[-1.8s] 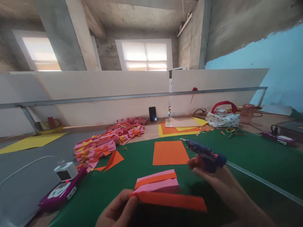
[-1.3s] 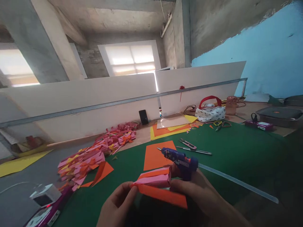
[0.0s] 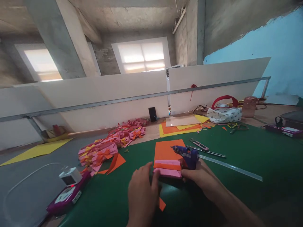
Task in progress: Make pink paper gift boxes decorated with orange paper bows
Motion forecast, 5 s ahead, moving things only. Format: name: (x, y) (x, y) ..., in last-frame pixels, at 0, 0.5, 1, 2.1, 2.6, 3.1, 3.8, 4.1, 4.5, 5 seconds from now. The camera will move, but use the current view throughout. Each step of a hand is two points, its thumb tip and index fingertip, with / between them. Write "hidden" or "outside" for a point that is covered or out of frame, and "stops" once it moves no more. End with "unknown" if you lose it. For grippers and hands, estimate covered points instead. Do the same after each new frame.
blue hot glue gun: (188, 155) (183, 160) (171, 159) (170, 157) (171, 157) (194, 149) (198, 151) (198, 151) (202, 150) (212, 182)
pink paper box with orange band: (168, 169) (165, 174) (165, 174) (166, 174) (168, 175) (162, 170) (137, 164) (137, 168) (131, 171) (131, 171)
long orange paper strip: (161, 203) (161, 203) (161, 203) (161, 203) (161, 203) (161, 203) (146, 186) (153, 179) (156, 183) (159, 174)
left hand: (151, 171)/(150, 165) (155, 176)/(154, 173) (155, 175)/(155, 178) (155, 171)/(155, 173) (158, 174)/(155, 181) (153, 170)/(150, 175) (130, 171)/(127, 178) (138, 178)/(139, 177) (169, 215)/(168, 203) (179, 206)/(179, 184)
right hand: (181, 173)/(180, 167) (177, 174)/(174, 171) (168, 170)/(172, 168) (164, 167)/(161, 162) (169, 173)/(160, 160) (200, 157)/(197, 151) (149, 186)/(149, 186) (179, 161)/(170, 160) (210, 154)/(203, 148) (215, 199)/(208, 191)

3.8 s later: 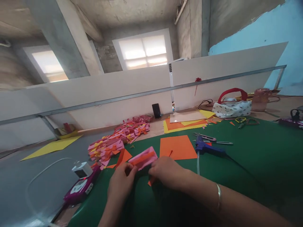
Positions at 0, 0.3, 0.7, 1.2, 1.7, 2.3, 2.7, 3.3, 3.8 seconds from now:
blue hot glue gun: (205, 147) (205, 147) (208, 145) (220, 178) (210, 168) (209, 169) stops
pink paper box with orange band: (143, 159) (143, 163) (137, 166) stops
long orange paper strip: (152, 180) (160, 173) (162, 178) (166, 169) (162, 166) stops
left hand: (137, 166)/(134, 172) (145, 172)/(146, 171) (176, 207)/(175, 196) (186, 199)/(186, 178) (192, 200)/(184, 174) stops
right hand: (155, 180)/(156, 180) (185, 156)/(176, 155) (217, 149)/(210, 143) (223, 194)/(215, 186) (213, 183)/(211, 178) (211, 182)/(208, 176) (208, 181)/(207, 176) stops

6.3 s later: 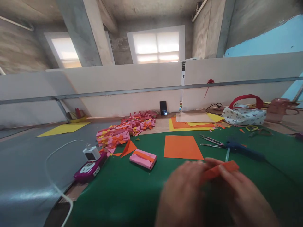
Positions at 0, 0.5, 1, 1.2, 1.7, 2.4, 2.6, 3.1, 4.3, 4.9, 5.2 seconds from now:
pink paper box with orange band: (143, 159) (146, 159) (163, 174) (165, 175) (169, 175) (174, 180) (174, 180) (171, 175) (172, 168) (174, 173) (172, 184)
long orange paper strip: (217, 171) (182, 172) (178, 164) (178, 176) (227, 193) (226, 177) (226, 178) (224, 179) (194, 178) (193, 182) (220, 159)
left hand: (192, 180)/(196, 161) (153, 168)/(154, 152) (163, 181)/(169, 161) (164, 182)/(168, 161) (164, 178)/(169, 163) (167, 183)/(172, 167) (170, 183)/(174, 169) (166, 174)/(171, 165) (176, 174)/(175, 182) (175, 182)/(176, 189) (177, 185)/(179, 170)

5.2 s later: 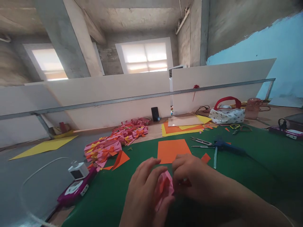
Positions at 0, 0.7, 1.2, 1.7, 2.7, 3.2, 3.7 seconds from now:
pink paper box with orange band: (163, 190) (173, 202) (180, 207) (176, 208) (175, 214) (171, 212) (175, 192)
long orange paper strip: (205, 159) (180, 153) (169, 156) (182, 208) (188, 223) (181, 214) (163, 168)
left hand: (168, 191)/(169, 175) (173, 182)/(170, 180) (176, 185)/(170, 183) (182, 192)/(174, 188) (182, 199)/(181, 191) (175, 184)/(183, 189) unknown
right hand: (174, 188)/(178, 196) (181, 162)/(174, 168) (172, 184)/(170, 180) (184, 185)/(178, 195) (183, 195)/(186, 199) (179, 183)/(182, 188) (184, 200)/(174, 174)

